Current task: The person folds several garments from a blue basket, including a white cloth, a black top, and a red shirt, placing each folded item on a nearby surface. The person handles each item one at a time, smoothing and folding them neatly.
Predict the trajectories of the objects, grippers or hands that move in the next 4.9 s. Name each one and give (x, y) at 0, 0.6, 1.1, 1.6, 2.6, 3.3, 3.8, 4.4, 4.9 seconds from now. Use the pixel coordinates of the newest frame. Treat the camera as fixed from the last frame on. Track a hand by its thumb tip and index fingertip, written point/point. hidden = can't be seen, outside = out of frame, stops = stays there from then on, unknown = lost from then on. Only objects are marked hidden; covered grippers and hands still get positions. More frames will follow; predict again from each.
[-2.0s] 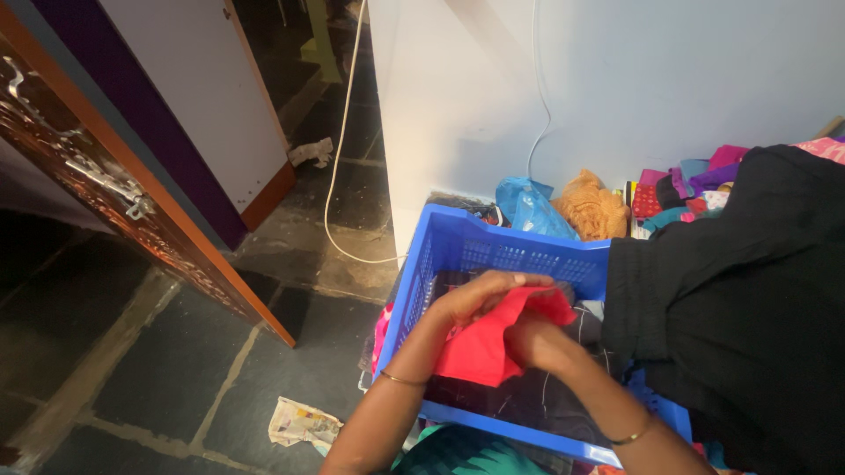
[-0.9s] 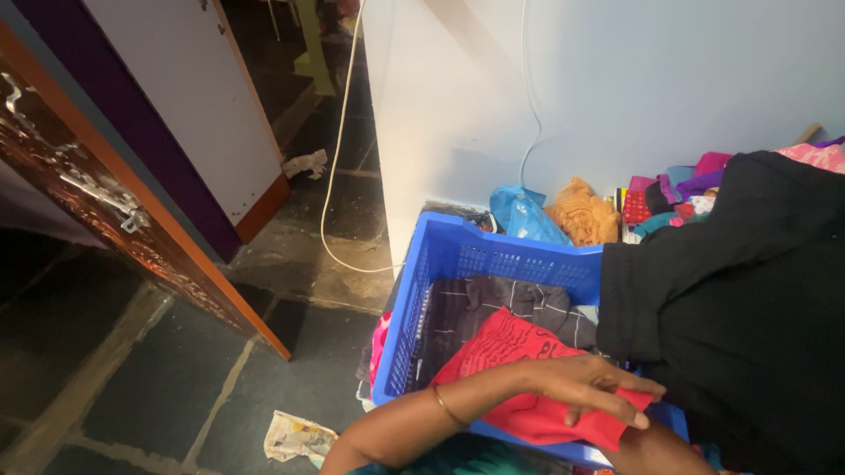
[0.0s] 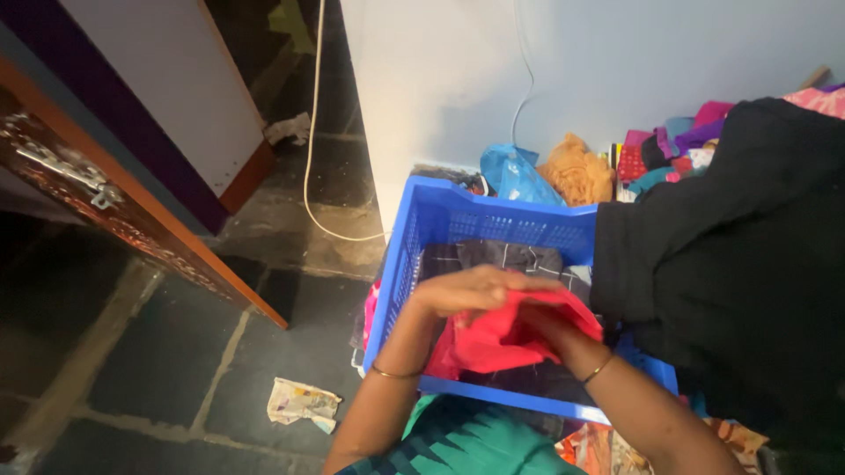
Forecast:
red printed fabric carry bag: (499, 335) (503, 341) (495, 335) (489, 338) (486, 259) (529, 237) (496, 214) (508, 204) (518, 215)
left hand: (501, 294)/(554, 286) (428, 381)/(501, 316) (414, 380)/(474, 291) (446, 382)/(474, 295) (463, 196)/(469, 181) (485, 236)/(484, 229) (438, 188)/(442, 187) (430, 182)/(436, 200) (442, 190)/(444, 192)
right hand: (506, 300)/(502, 297) (486, 307)/(473, 291) (480, 312)/(468, 304) (482, 327)/(478, 333) (501, 294)/(507, 283) (590, 199)/(596, 184) (493, 281)/(512, 281) (516, 237)/(517, 218) (540, 219)/(536, 206)

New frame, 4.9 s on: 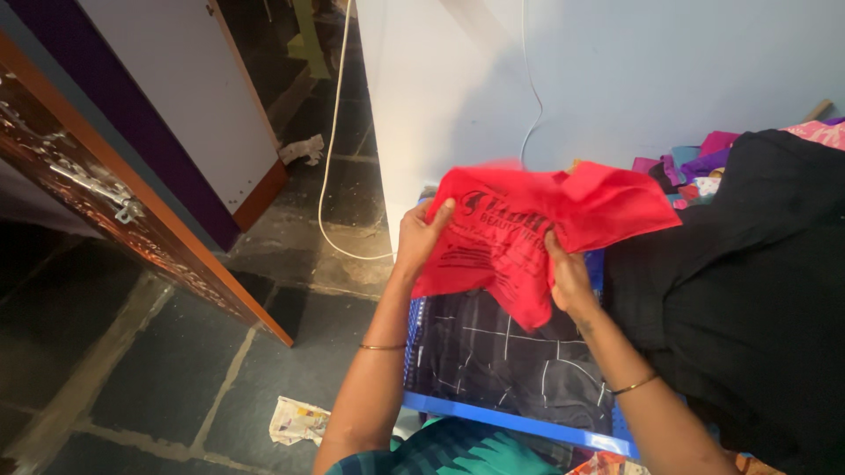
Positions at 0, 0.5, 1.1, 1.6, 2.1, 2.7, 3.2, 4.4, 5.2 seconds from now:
red printed fabric carry bag: (528, 231) (547, 229) (551, 238) (505, 249) (485, 279) (474, 288) (484, 247) (528, 220) (547, 211)
left hand: (454, 205)/(455, 206) (441, 202)/(445, 202) (459, 231)/(458, 215) (451, 206)/(447, 233) (484, 231)/(481, 222) (454, 223)/(472, 229) (442, 205)/(416, 183) (529, 278)/(532, 259) (536, 279)/(533, 251)
right hand: (549, 235)/(546, 222) (572, 230)/(569, 215) (571, 235)/(568, 220) (541, 243)/(528, 244) (482, 290)/(472, 291) (458, 314)/(443, 332) (512, 257)/(505, 272) (558, 233)/(556, 227) (574, 229)/(574, 210)

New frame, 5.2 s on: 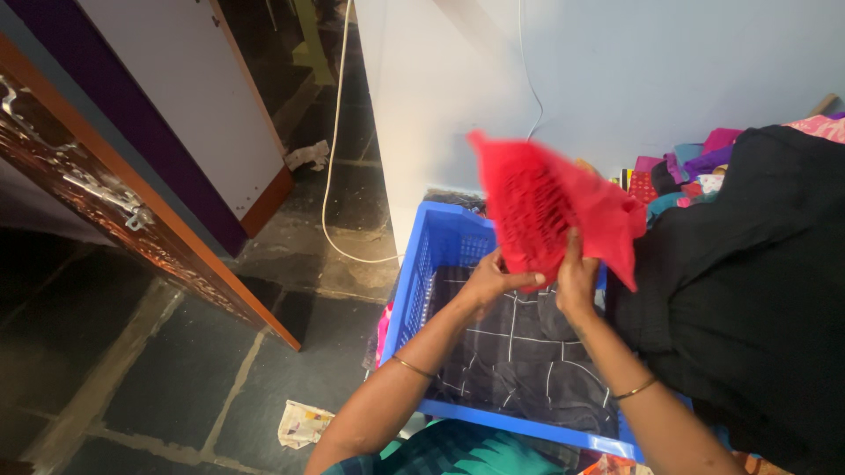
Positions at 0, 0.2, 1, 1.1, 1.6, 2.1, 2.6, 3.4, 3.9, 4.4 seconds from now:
red printed fabric carry bag: (548, 211) (562, 196) (536, 216) (532, 215) (507, 225) (506, 232) (498, 236) (501, 217) (510, 210) (470, 241)
left hand: (537, 279)/(534, 251) (533, 273)/(530, 248) (524, 263)/(522, 247) (524, 262)/(524, 246) (525, 272)/(523, 240) (489, 249)/(486, 217) (445, 219)/(421, 183) (428, 213)/(422, 205) (440, 219)/(436, 215) (424, 201)/(415, 212)
right hand: (575, 229)/(575, 210) (577, 226)/(573, 209) (566, 230)/(573, 218) (564, 228)/(564, 215) (536, 246)/(505, 250) (527, 258)/(512, 259) (527, 253)/(536, 239) (540, 238)/(548, 259) (544, 236)/(559, 238) (526, 251)/(511, 254)

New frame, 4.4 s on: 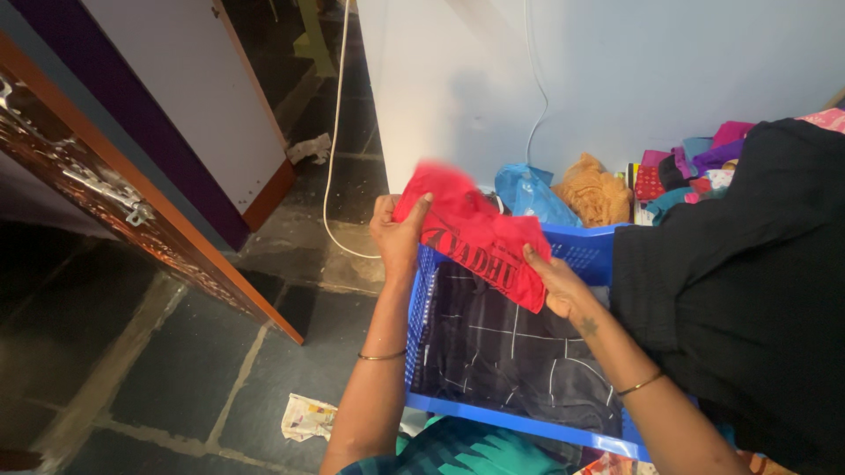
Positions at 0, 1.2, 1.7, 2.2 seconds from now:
red printed fabric carry bag: (473, 237) (489, 223) (482, 243) (478, 244)
left hand: (426, 197)/(417, 208) (421, 204)/(397, 190) (423, 208)/(416, 195) (409, 194)/(405, 197)
right hand: (530, 247)/(514, 250) (550, 235)/(554, 220) (529, 266)/(532, 226) (524, 269)/(541, 227)

